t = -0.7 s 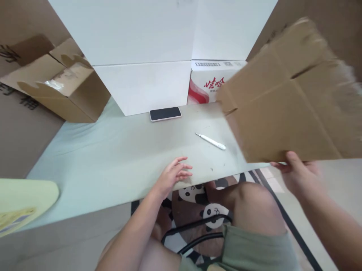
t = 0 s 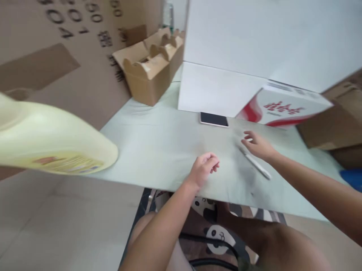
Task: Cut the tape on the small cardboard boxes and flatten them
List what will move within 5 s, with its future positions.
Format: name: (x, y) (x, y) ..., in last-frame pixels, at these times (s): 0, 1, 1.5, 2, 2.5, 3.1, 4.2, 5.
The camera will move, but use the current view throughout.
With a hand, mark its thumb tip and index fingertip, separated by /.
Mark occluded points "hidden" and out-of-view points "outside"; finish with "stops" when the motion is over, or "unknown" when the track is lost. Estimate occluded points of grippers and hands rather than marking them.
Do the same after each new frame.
small brown cardboard box: (146, 74) (164, 137) (222, 164) (222, 169) (217, 143) (208, 145) (205, 146) (199, 133)
white utility knife: (256, 163) (256, 163) (256, 163) (256, 163) (256, 163) (256, 163) (252, 173) (245, 178)
left hand: (215, 160)/(215, 166) (110, 141)/(119, 137) (196, 141)/(189, 131) (191, 142)/(199, 142) (182, 139)/(183, 138) (189, 145)/(195, 145) (189, 154)/(189, 143) (182, 144)/(186, 135)

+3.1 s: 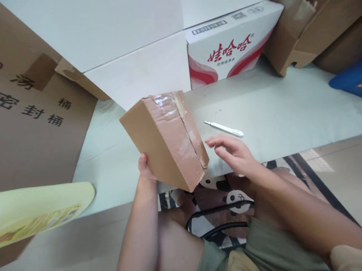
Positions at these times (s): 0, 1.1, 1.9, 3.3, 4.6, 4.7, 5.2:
small brown cardboard box: (165, 140) (160, 144) (144, 137) (177, 137) (186, 136) (187, 136) (190, 132)
white utility knife: (225, 129) (213, 151) (211, 157) (224, 142) stops
left hand: (139, 154)/(157, 145) (140, 163)/(147, 148) (122, 161)/(134, 145) unknown
right hand: (214, 147)/(205, 145) (219, 153)/(214, 161) (217, 158)/(213, 165) (209, 161)/(205, 142) (210, 160)/(216, 154) (211, 159)/(217, 153) (216, 152)/(221, 148)

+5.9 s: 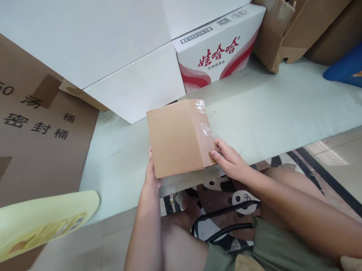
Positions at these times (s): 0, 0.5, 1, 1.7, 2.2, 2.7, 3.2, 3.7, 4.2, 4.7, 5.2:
small brown cardboard box: (180, 138) (176, 138) (181, 142) (190, 130) (185, 132) (184, 134) (181, 137) (180, 137) (182, 135) stops
left hand: (157, 152)/(158, 147) (150, 161)/(158, 155) (145, 161)/(157, 149) (164, 155)/(157, 143) (159, 152)/(168, 150) (158, 155)/(159, 151) (141, 158)/(150, 152) (148, 157)/(151, 162) (152, 156)/(153, 160) stops
right hand: (210, 151)/(208, 150) (210, 154)/(205, 150) (203, 169)/(199, 142) (213, 144)/(211, 134) (216, 139)/(215, 146) (216, 139)/(211, 143) (216, 141)/(210, 143) (213, 142)/(208, 143) (215, 151)/(211, 130) (215, 147)/(209, 135) (216, 147)/(208, 137)

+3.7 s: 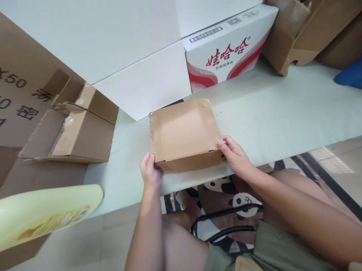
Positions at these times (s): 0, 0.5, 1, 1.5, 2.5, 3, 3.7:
right hand: (219, 141)/(213, 143) (221, 150)/(218, 129) (222, 146)/(215, 135) (222, 147)/(214, 136) (226, 143)/(213, 134) (226, 142)/(213, 135) (224, 140)/(213, 133)

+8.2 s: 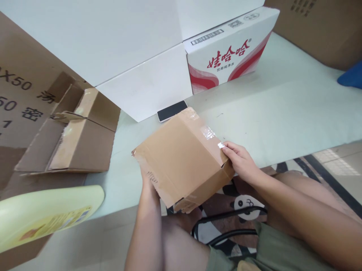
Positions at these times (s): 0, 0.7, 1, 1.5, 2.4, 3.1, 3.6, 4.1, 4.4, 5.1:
small brown cardboard box: (183, 160) (183, 159) (183, 158) (183, 159) (183, 159) (180, 158) (177, 159) (179, 143) (175, 141) (180, 141)
right hand: (220, 147)/(221, 155) (221, 147)/(222, 155) (221, 147)/(223, 156) (220, 147)/(222, 156) (220, 147)/(222, 155) (219, 147)/(221, 155) (217, 148)/(219, 137) (225, 143)/(226, 142) (211, 157)/(214, 161) (215, 152)/(221, 160)

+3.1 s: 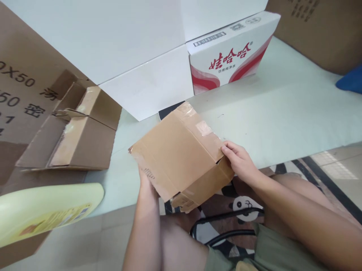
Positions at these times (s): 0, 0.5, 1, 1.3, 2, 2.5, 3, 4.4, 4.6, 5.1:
small brown cardboard box: (181, 157) (178, 158) (180, 142) (176, 140) (181, 140) (190, 131) (178, 144) (191, 133) (195, 128) (332, 62)
left hand: (145, 150)/(158, 156) (143, 149)/(151, 148) (156, 153)/(153, 148) (152, 150)/(153, 147) (146, 153)/(150, 148) (158, 153)/(166, 149) (159, 157)/(158, 152) (167, 153)/(164, 153) (166, 154)/(163, 153) (162, 149)/(165, 148)
right hand: (219, 147)/(221, 155) (217, 148)/(219, 137) (225, 143)/(226, 143) (212, 157)/(214, 161) (215, 152)/(221, 160) (221, 147)/(226, 162) (218, 149)/(218, 157) (208, 155)/(214, 161) (210, 154)/(216, 160) (323, 103)/(327, 105)

